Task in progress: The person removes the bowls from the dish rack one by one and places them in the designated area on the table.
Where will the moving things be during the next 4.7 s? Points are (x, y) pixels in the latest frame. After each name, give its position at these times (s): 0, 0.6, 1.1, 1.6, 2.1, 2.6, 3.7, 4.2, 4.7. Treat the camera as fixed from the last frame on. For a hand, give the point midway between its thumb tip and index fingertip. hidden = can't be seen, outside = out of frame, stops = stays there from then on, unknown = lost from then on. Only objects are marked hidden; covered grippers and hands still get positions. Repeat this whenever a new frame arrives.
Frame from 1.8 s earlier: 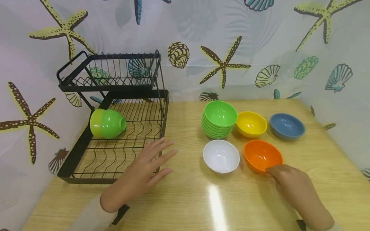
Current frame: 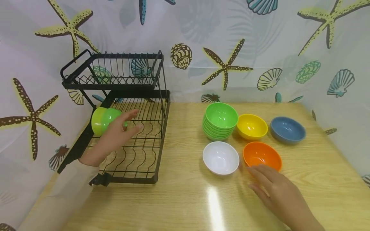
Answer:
green bowl: (113, 120) (113, 120) (116, 122) (117, 122) (117, 122) (120, 120) (156, 141) (185, 161) (206, 174)
left hand: (144, 117) (126, 110) (117, 113) (114, 117) (115, 117) (116, 116) (149, 140) (173, 165) (191, 177)
right hand: (245, 173) (246, 176) (245, 176) (246, 175) (243, 177) (242, 177) (240, 171) (229, 175) (217, 187)

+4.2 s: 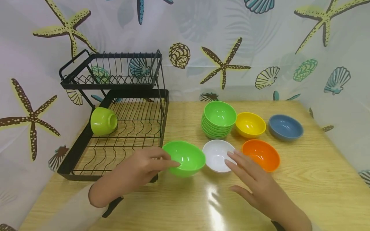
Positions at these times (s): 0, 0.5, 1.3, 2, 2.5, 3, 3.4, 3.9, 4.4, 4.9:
green bowl: (184, 158) (205, 172) (207, 170) (207, 156) (221, 118) (222, 112) stops
left hand: (172, 164) (190, 175) (193, 176) (184, 164) (171, 159) (167, 160) (167, 162) (167, 163) (166, 160) (151, 131)
right hand: (228, 172) (216, 184) (220, 184) (222, 169) (229, 134) (228, 124) (226, 125) (226, 127) (225, 128) (222, 140)

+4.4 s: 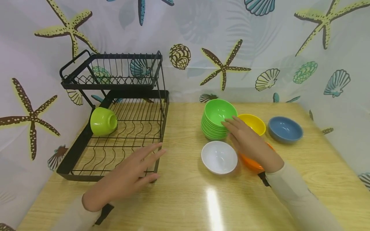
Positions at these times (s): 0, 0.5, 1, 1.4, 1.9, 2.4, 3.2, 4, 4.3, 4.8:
lime green bowl: (103, 122) (103, 122) (103, 122) (104, 122) (104, 122) (105, 121) (114, 120) (127, 128) (135, 131) (164, 145)
left hand: (165, 160) (150, 132) (113, 108) (102, 112) (103, 113) (103, 114) (114, 112) (126, 125) (135, 131) (158, 152)
right hand: (224, 129) (222, 141) (228, 158) (229, 164) (232, 164) (231, 165) (232, 166) (229, 167) (228, 166) (226, 164)

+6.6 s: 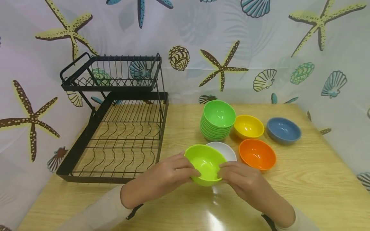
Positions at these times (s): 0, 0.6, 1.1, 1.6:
lime green bowl: (205, 165) (255, 145) (299, 150) (299, 156)
left hand: (197, 176) (190, 161) (186, 163) (185, 167)
right hand: (220, 176) (265, 160) (297, 159) (296, 167)

